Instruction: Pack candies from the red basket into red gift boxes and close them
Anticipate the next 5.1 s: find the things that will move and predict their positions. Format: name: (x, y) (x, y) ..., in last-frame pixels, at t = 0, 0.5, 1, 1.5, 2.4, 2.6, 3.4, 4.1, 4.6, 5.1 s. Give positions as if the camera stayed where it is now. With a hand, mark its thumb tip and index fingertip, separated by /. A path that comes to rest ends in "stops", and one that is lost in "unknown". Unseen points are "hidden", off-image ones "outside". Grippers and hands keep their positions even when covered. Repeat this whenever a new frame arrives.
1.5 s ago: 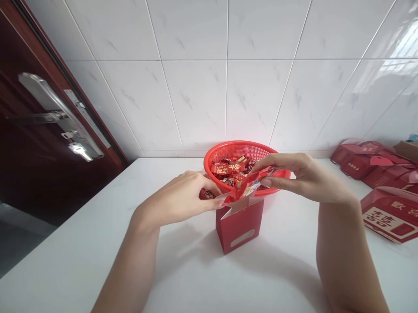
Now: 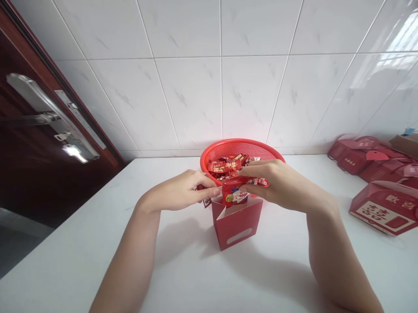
red gift box with oval window: (237, 220) (237, 219) (237, 220) (236, 222) (236, 222) (236, 222) (236, 222) (236, 220) (234, 219) (231, 213)
red snack packet with white and blue print: (236, 193) (235, 198) (233, 202) (233, 206) (233, 206) (233, 206) (233, 206) hidden hidden hidden
dark red candy packet with cream label: (206, 197) (206, 196) (206, 197) (218, 165) (240, 183) (242, 183) (249, 188) (238, 199) (233, 199) hidden
left hand: (223, 191)/(215, 207) (227, 189)/(215, 207) (226, 191)/(211, 208) (212, 163)/(224, 143) (236, 187)/(249, 169) (237, 191)/(251, 174) (231, 200)/(245, 194) (232, 195)/(238, 182) (223, 211)/(233, 179) (217, 194)/(241, 183)
right hand: (245, 184)/(252, 192) (249, 184)/(245, 193) (244, 189)/(240, 201) (233, 173)/(234, 171) (251, 185)/(253, 179) (251, 185)/(245, 183) (260, 185)/(254, 185) (251, 190)/(244, 191) (249, 199)/(237, 183) (247, 190)/(239, 183)

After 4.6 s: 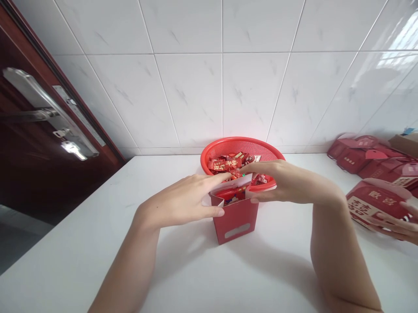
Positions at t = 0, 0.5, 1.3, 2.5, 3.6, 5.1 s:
red gift box with oval window: (235, 216) (232, 210) (231, 206) (235, 192) (234, 192) (233, 186)
dark red candy packet with cream label: (234, 197) hidden hidden (245, 211) (244, 210) (242, 204)
left hand: (224, 208)/(234, 177) (218, 191)/(242, 181) (217, 186)/(237, 164) (220, 157)/(221, 141) (222, 156)/(221, 145) (227, 156)/(223, 165)
right hand: (250, 196)/(237, 181) (247, 187)/(239, 180) (247, 200)/(240, 186) (253, 158)/(247, 144) (248, 155)/(243, 140) (248, 153)/(246, 158)

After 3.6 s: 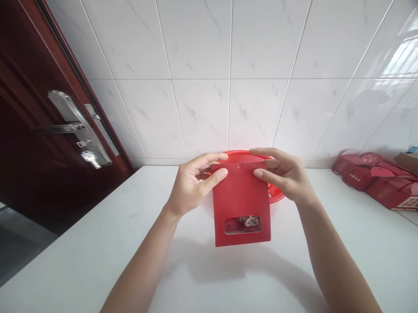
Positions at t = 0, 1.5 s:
left hand: (229, 170)/(228, 160) (234, 171)/(230, 178)
right hand: (254, 170)/(249, 156) (253, 168)/(252, 173)

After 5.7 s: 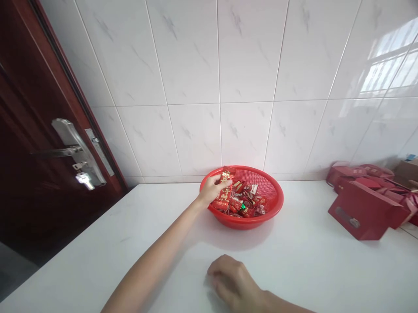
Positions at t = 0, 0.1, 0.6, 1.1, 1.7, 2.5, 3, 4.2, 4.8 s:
long red packet with gold lettering: (225, 185) (228, 197) (220, 252) (218, 254) (220, 260) (225, 263) (226, 266) (219, 249) (220, 256)
left hand: (235, 180)/(232, 184) (238, 189)/(236, 190) (228, 238)/(222, 242) (217, 229)/(212, 246) (214, 225)/(211, 247) (217, 226)/(212, 249) (219, 228)/(211, 250) (211, 221)/(208, 239) (215, 225)/(209, 246)
right hand: (213, 284)/(208, 280) (217, 266)/(214, 260) (215, 273)/(220, 289) (216, 276)/(220, 286) (217, 269)/(223, 276) (219, 279)/(225, 277) (220, 283)/(226, 286) (218, 284)/(222, 285) (218, 276)/(223, 277)

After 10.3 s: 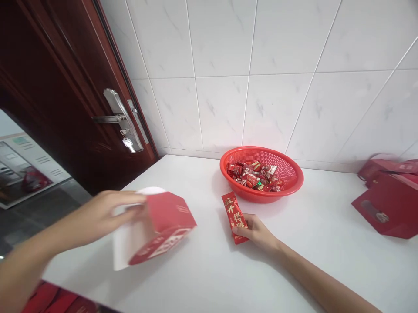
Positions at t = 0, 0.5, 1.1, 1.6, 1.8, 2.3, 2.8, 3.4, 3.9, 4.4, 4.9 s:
long red packet with gold lettering: (235, 217) (248, 210) (253, 210) hidden hidden hidden (261, 215) (242, 153) (240, 156) (239, 161) (242, 168)
red printed gift box with white interior: hidden (217, 221) (229, 229) (219, 226) (217, 226) (222, 213) (218, 210) stops
right hand: (229, 229)/(236, 229) (246, 222)/(258, 224) (239, 209)/(241, 208) (245, 216)/(237, 214) (244, 210)/(240, 215) (252, 208)/(251, 213) (271, 222)/(274, 224) (242, 157)/(243, 160) (251, 179)/(248, 171) (261, 164)/(262, 166) (259, 159)/(258, 163)

